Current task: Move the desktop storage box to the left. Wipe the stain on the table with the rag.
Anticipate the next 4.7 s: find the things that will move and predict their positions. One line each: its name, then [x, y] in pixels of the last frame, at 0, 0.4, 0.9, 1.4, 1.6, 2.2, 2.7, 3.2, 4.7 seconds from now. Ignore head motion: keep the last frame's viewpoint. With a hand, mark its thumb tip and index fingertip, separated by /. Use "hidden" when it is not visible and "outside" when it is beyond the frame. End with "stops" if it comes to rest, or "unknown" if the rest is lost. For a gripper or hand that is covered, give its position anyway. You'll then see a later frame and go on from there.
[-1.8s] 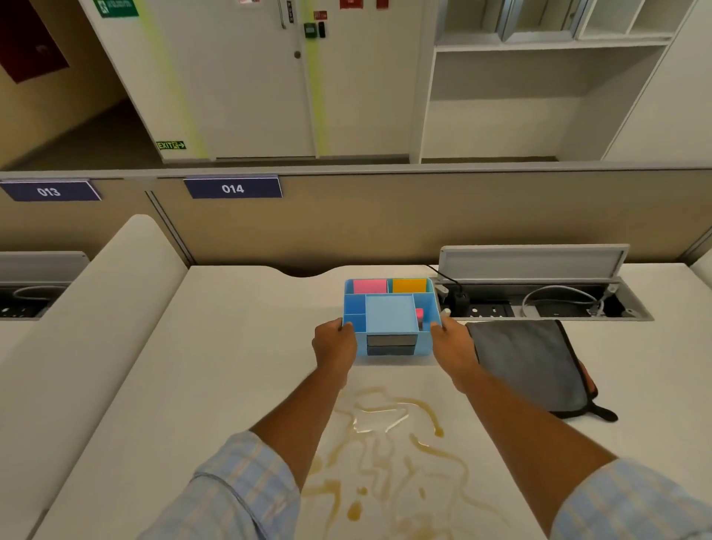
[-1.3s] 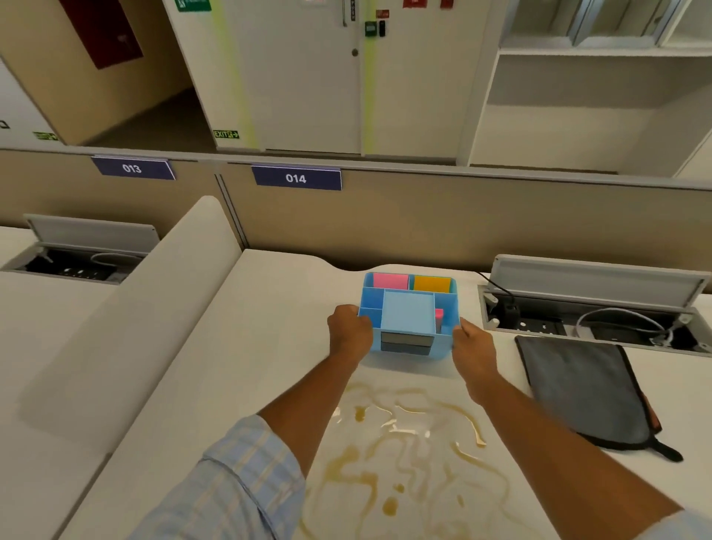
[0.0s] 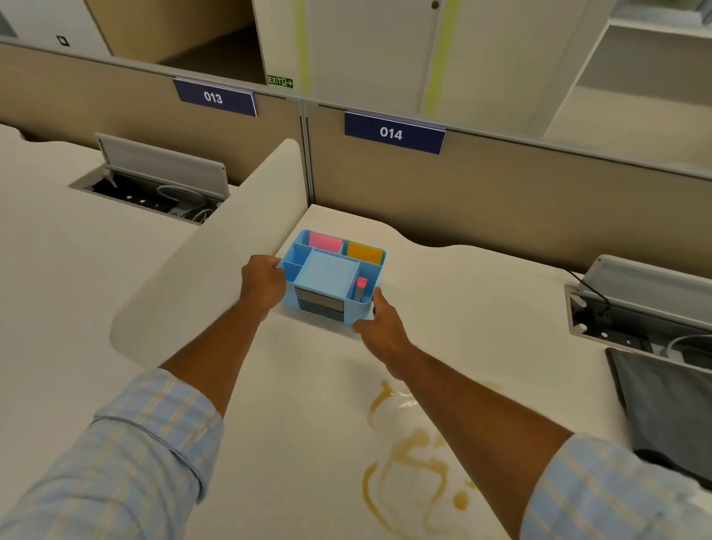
gray rag with black trim: [671, 410] [671, 410] [671, 410] [676, 412] [674, 417] [654, 429] [653, 435] [627, 478] [610, 500]
left hand: [287, 263]/[285, 272] [282, 249]/[277, 232] [451, 308]/[454, 289] [633, 420]/[625, 422] [644, 420]/[646, 438] [644, 457]/[641, 464] [646, 449]/[638, 473] [622, 513]/[621, 527] [346, 407]/[337, 371]
right hand: [350, 320]/[375, 286] [419, 319]/[437, 287] [617, 436]/[653, 426] [684, 451]/[681, 447] [686, 460]/[685, 454] outside [673, 515]/[649, 455] [619, 454]/[609, 412] [560, 465]/[593, 427]

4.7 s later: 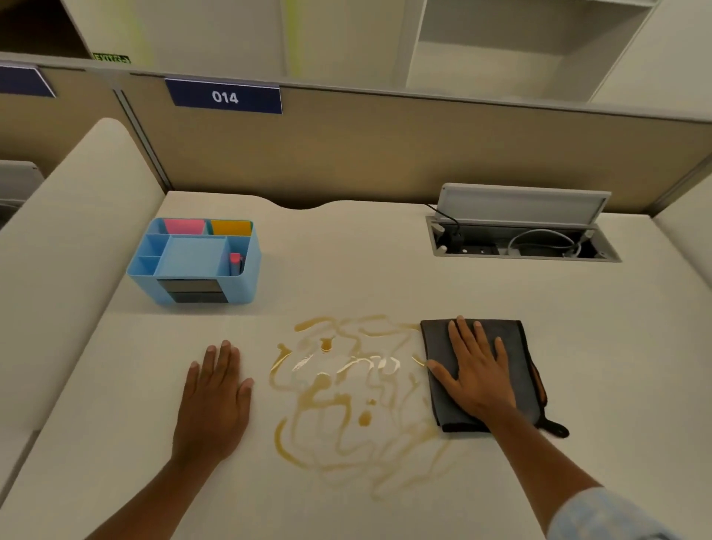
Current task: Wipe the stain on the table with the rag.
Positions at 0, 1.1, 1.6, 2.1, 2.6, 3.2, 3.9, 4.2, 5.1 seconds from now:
gray rag with black trim: [482, 374] [454, 362] [464, 365] [448, 391] [408, 342] [402, 350] [373, 374] [354, 340] [347, 359]
left hand: [244, 379]/[230, 351] [245, 379]/[230, 351] [244, 379]/[230, 351] [244, 379]/[230, 350] [243, 380]/[230, 350] [242, 379]/[230, 350] [243, 378]/[231, 350] [242, 376]/[231, 349] [218, 402]/[210, 367]
right hand: [433, 360]/[455, 322] [404, 350]/[424, 319] [414, 363]/[438, 324] [398, 399]/[406, 355] [361, 335]/[373, 306] [363, 346]/[368, 315] [337, 387]/[335, 350] [312, 343]/[317, 311] [305, 356]/[312, 322]

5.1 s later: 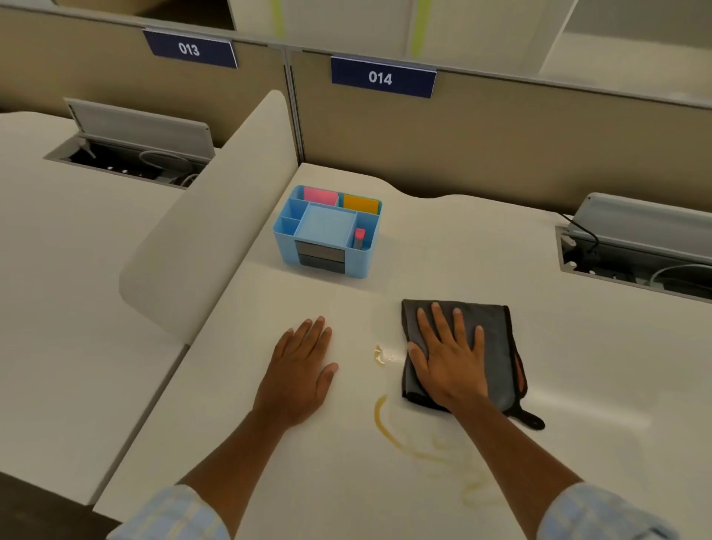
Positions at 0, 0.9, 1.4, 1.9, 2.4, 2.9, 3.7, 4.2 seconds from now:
gray rag with black trim: [462, 356] [445, 355] [407, 364] [450, 364] [414, 401] [517, 388] [463, 461] [583, 496]
left hand: [330, 363]/[325, 329] [319, 355]/[320, 331] [310, 364]/[319, 333] stops
right hand: [415, 342]/[425, 311] [399, 344]/[412, 310] [359, 368]/[363, 329] [403, 349]/[416, 318] [364, 409]/[368, 364] [476, 391]/[476, 351] [410, 465]/[416, 414] [528, 489]/[538, 436]

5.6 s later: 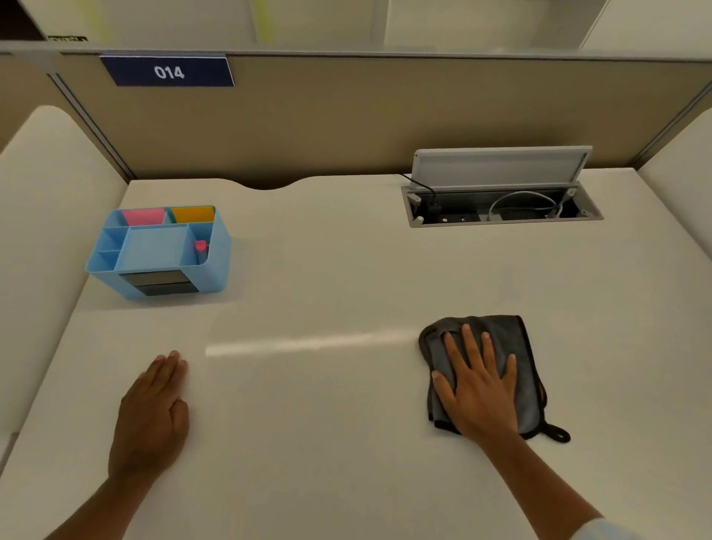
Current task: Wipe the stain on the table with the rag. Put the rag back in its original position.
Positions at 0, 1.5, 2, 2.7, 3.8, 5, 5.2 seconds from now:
gray rag with black trim: [483, 375] [382, 292] [303, 318] [262, 381] [329, 426] [427, 347] [464, 313]
left hand: [174, 401]/[177, 367] [171, 399]/[180, 363] [172, 399]/[180, 363] [168, 385]/[163, 355] [207, 391]/[194, 369] [375, 308]/[371, 302] [420, 269]/[416, 264]
right hand: [440, 372]/[452, 337] [333, 290]/[344, 261] [246, 327]/[257, 291] [207, 416]/[204, 372] [369, 421]/[395, 419] [483, 347]/[491, 343] [521, 311]/[530, 307]

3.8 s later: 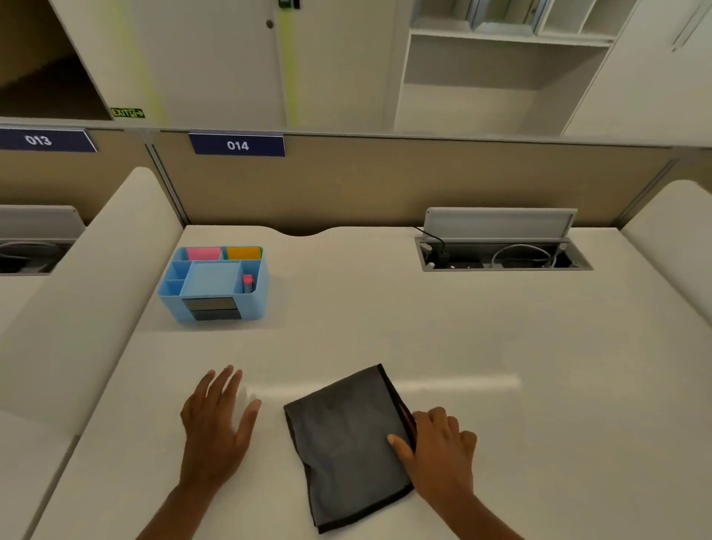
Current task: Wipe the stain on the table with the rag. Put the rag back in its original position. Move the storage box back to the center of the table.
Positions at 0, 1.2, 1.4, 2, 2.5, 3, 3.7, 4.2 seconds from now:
gray rag with black trim: [352, 446] [442, 373] [473, 345] [484, 307] [490, 306] stops
left hand: [254, 399]/[239, 383] [398, 334]/[394, 329] [435, 303]/[431, 299] [448, 266]/[444, 259] [410, 308]/[406, 296] [304, 324]/[300, 312] [153, 289]/[150, 295] [179, 289]/[179, 288]
right hand: [392, 435]/[414, 438] [491, 370]/[498, 365] [523, 340]/[531, 338] [522, 303]/[537, 300] [482, 326]/[492, 319] [393, 322]/[403, 302] [255, 301]/[265, 283] [252, 302]/[269, 279]

